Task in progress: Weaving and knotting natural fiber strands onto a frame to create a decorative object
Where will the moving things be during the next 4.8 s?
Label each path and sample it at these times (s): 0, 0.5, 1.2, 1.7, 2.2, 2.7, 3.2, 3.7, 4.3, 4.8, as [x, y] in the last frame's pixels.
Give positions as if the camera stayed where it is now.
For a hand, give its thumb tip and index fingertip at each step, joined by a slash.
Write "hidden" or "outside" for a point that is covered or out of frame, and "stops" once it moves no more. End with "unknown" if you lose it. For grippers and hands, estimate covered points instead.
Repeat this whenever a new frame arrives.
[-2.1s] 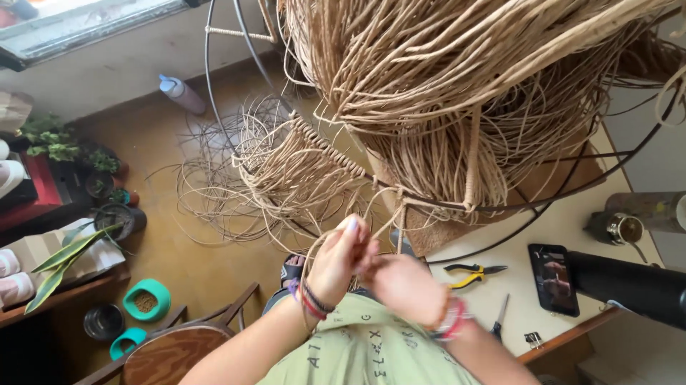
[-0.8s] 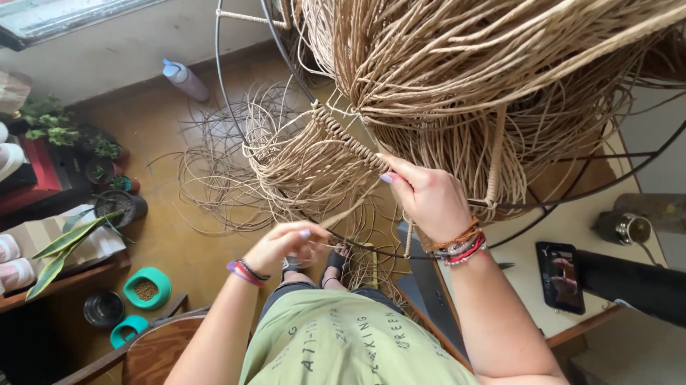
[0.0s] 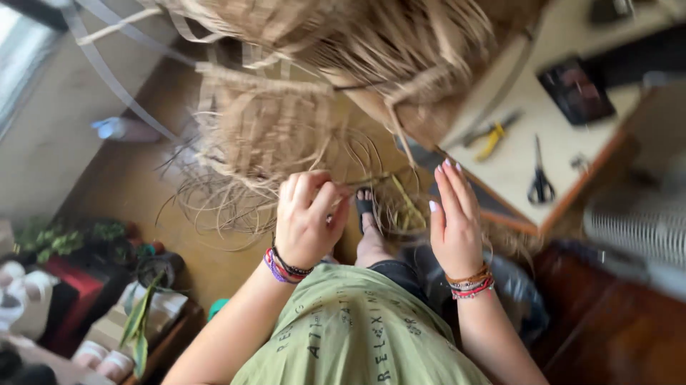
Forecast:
tan fiber strand: hidden [430, 262] [430, 262] [409, 261] [450, 270] [494, 284] [480, 237] [505, 234] [510, 223] [540, 236]
left hand: [345, 196]/[343, 194] [447, 260]/[448, 254] [455, 257]/[460, 253] [454, 266]/[461, 263] [519, 310]/[547, 288] [577, 353]/[578, 344] [590, 309]/[583, 308] [630, 335]/[608, 329] [575, 298]/[563, 293] [547, 272]/[540, 260]
right hand: [437, 200]/[436, 169] [475, 299]/[489, 278] [451, 250]/[468, 249] [433, 265]/[448, 263] [545, 324]/[550, 310] outside [617, 339]/[655, 321] [594, 325]/[597, 313] [650, 338]/[642, 329] [683, 331]/[681, 329]

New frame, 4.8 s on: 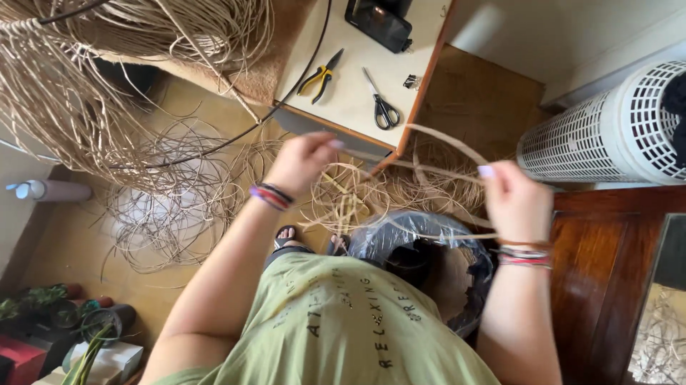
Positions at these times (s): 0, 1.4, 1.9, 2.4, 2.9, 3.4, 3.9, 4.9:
tan fiber strand: [439, 172] [426, 175] [408, 181] [408, 191] [406, 182] [409, 188] [405, 175] [372, 164]
left hand: [339, 151]/[342, 147] [345, 175]/[342, 180] [359, 195]/[355, 194] [360, 196]/[355, 197] [377, 197]/[374, 196] [395, 203]/[396, 171] [375, 186]/[382, 174] [355, 165]/[353, 164]
right hand: [488, 172]/[487, 170] [491, 171]/[490, 169] [458, 171]/[455, 173] [457, 170]/[457, 175] [438, 173]/[436, 171] [427, 167]/[424, 168] [430, 166]/[428, 167] [394, 172]/[392, 173]

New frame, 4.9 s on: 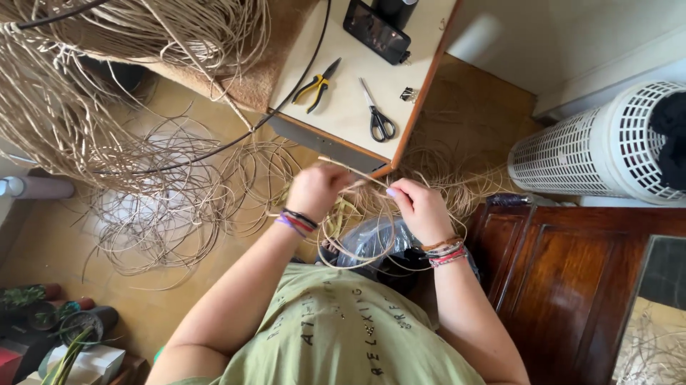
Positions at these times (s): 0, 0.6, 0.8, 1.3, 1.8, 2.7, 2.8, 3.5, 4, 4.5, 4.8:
tan fiber strand: [370, 182] [388, 187] [388, 184] [402, 188] [399, 186] [414, 177] [409, 175] [380, 179] [375, 190] [293, 166] [259, 184]
left hand: [352, 179]/[350, 178] [351, 196]/[348, 190] [344, 188]/[340, 185] [354, 196]/[349, 192] [378, 186]/[374, 184] [377, 157]/[387, 160] [378, 158]/[386, 160] [354, 159]/[363, 166] [358, 200]/[362, 192] [192, 189]/[189, 153] [252, 191]/[260, 162]
right hand: [391, 190]/[389, 191] [426, 183]/[421, 184] [433, 184]/[429, 186] [455, 179]/[449, 178] [428, 186]/[422, 182] [446, 194]/[436, 197] [437, 196]/[428, 198] [420, 203]/[414, 203] [393, 193]/[383, 190] [360, 177]/[357, 177] [269, 179]/[270, 184]

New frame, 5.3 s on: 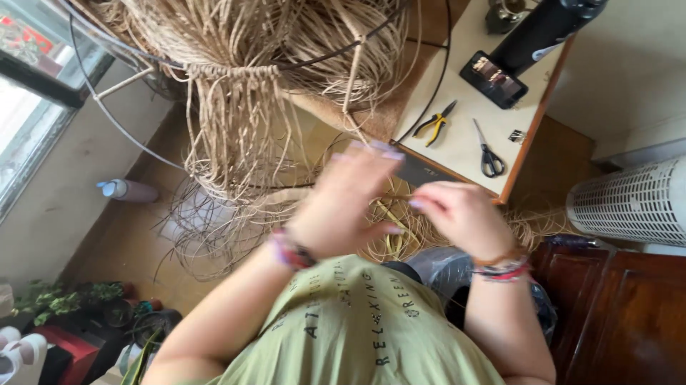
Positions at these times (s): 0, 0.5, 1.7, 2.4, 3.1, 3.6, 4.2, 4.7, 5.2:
tan fiber strand: [392, 197] [363, 198] [362, 167] [339, 155] [339, 123] [342, 113] [318, 66] [346, 86] [354, 67]
left hand: [404, 229]/[400, 157] [357, 224]/[346, 156] [340, 208]/[346, 152] [322, 167]/[327, 160] [306, 127]/[309, 132] [311, 128]/[316, 131] [338, 109]/[313, 71] [351, 116]/[347, 123] [346, 49]/[333, 41]
right hand: [416, 198]/[410, 199] [386, 198]/[382, 197] [342, 193]/[344, 192] [356, 149]/[354, 155] [380, 121]/[382, 120] [382, 105]/[385, 106] [326, 51]/[323, 47] [360, 81]/[350, 58] [363, 78]/[365, 59]

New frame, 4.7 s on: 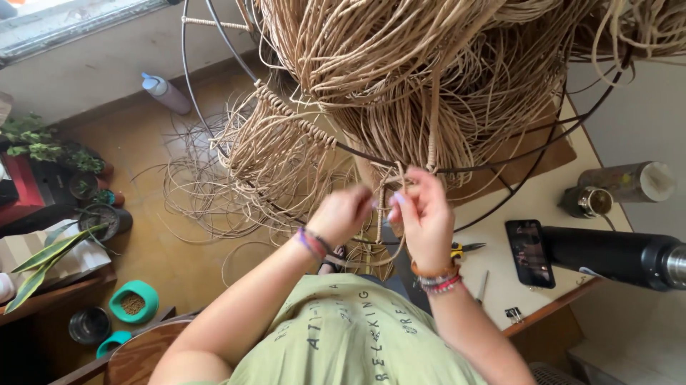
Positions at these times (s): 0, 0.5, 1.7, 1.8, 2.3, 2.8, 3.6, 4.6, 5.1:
tan fiber strand: [390, 182] [406, 181] [394, 184] [394, 184] [372, 194] [365, 209] [374, 209] [388, 193] [388, 189]
left hand: [377, 204]/[371, 205] [409, 165]/[402, 151] [389, 194]/[394, 172] [381, 202]/[394, 183] [338, 219]/[333, 222] [316, 242]/[313, 241] [351, 216]/[350, 223] [383, 197]/[387, 197] [387, 193]/[387, 187]
right hand: [403, 195]/[408, 170] [409, 190]/[421, 180] [400, 194]/[391, 196] [400, 194]/[391, 198] [400, 195]/[389, 201] [405, 194]/[395, 200] [400, 193]/[390, 203] stops

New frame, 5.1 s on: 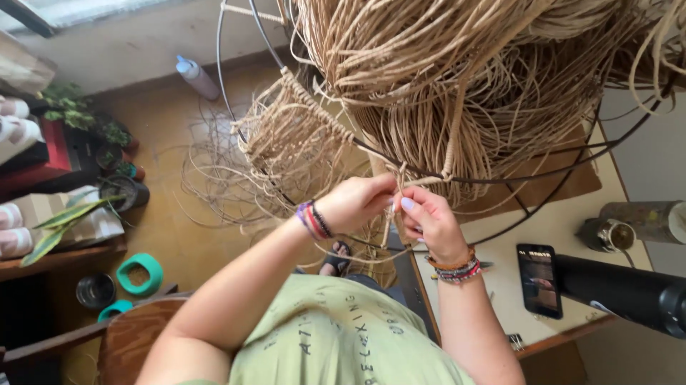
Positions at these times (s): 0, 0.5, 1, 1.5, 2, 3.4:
tan fiber strand: [393, 199] [377, 215] [361, 225] [367, 192] [370, 158] [359, 179]
left hand: [392, 202]/[393, 197] [361, 223]/[360, 221] [301, 245]/[298, 237] [377, 187]/[388, 170] [382, 118]/[376, 120] [336, 183]/[340, 204]
right hand: [403, 200]/[392, 208] [406, 200]/[396, 207] [407, 200]/[385, 207] [391, 190]/[382, 183] [390, 192]/[378, 185] [378, 186]/[375, 189]

